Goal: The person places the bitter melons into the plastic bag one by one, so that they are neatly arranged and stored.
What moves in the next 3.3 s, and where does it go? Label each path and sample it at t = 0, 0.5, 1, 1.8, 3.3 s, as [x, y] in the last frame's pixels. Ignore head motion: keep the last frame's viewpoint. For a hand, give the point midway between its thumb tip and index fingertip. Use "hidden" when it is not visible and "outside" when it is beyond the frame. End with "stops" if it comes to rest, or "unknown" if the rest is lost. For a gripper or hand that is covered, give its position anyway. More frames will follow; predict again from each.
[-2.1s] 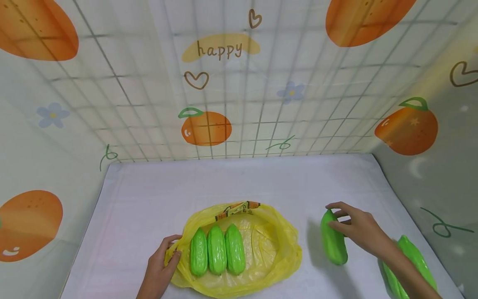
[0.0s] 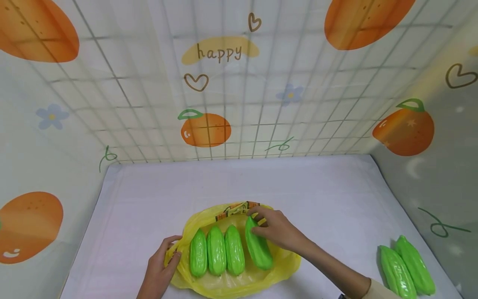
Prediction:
right hand: [263, 219] [261, 222] [261, 223] [262, 220] [354, 220]

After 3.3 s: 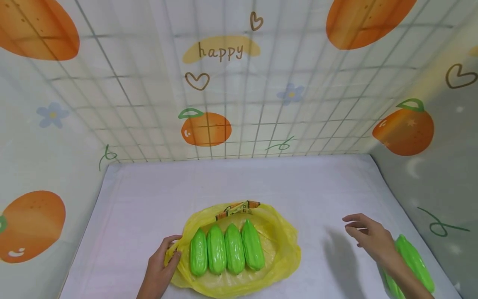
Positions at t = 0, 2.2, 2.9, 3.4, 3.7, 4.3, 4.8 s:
green bitter melon: [397, 274] [392, 271] [368, 252] [344, 237] [331, 233] [302, 232] [281, 234]
right hand: [354, 220] [391, 248] [367, 226] [346, 214] [334, 209] [306, 208] [286, 209]

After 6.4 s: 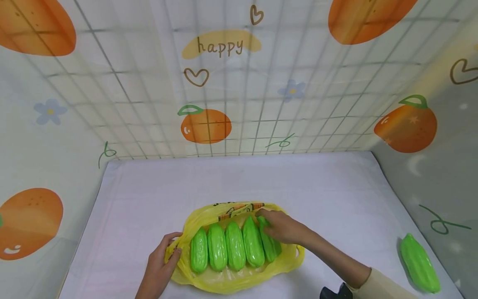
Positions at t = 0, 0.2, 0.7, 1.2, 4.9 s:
green bitter melon: [420, 263] [420, 263] [420, 263] [420, 263] [400, 252]
right hand: [274, 220] [273, 220] [275, 216] [287, 209] [403, 227]

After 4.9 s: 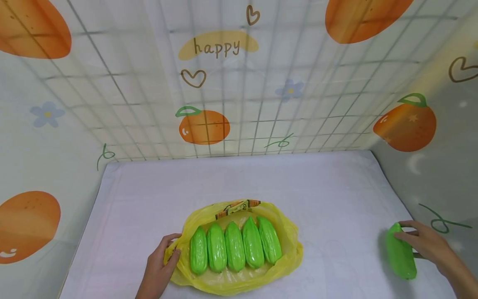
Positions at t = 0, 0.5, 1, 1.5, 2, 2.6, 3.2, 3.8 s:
green bitter melon: [400, 252] [385, 243] [371, 238] [357, 233] [342, 228] [321, 222] [293, 223] hidden
right hand: [403, 226] [390, 218] [378, 212] [364, 207] [350, 203] [329, 198] [301, 200] unknown

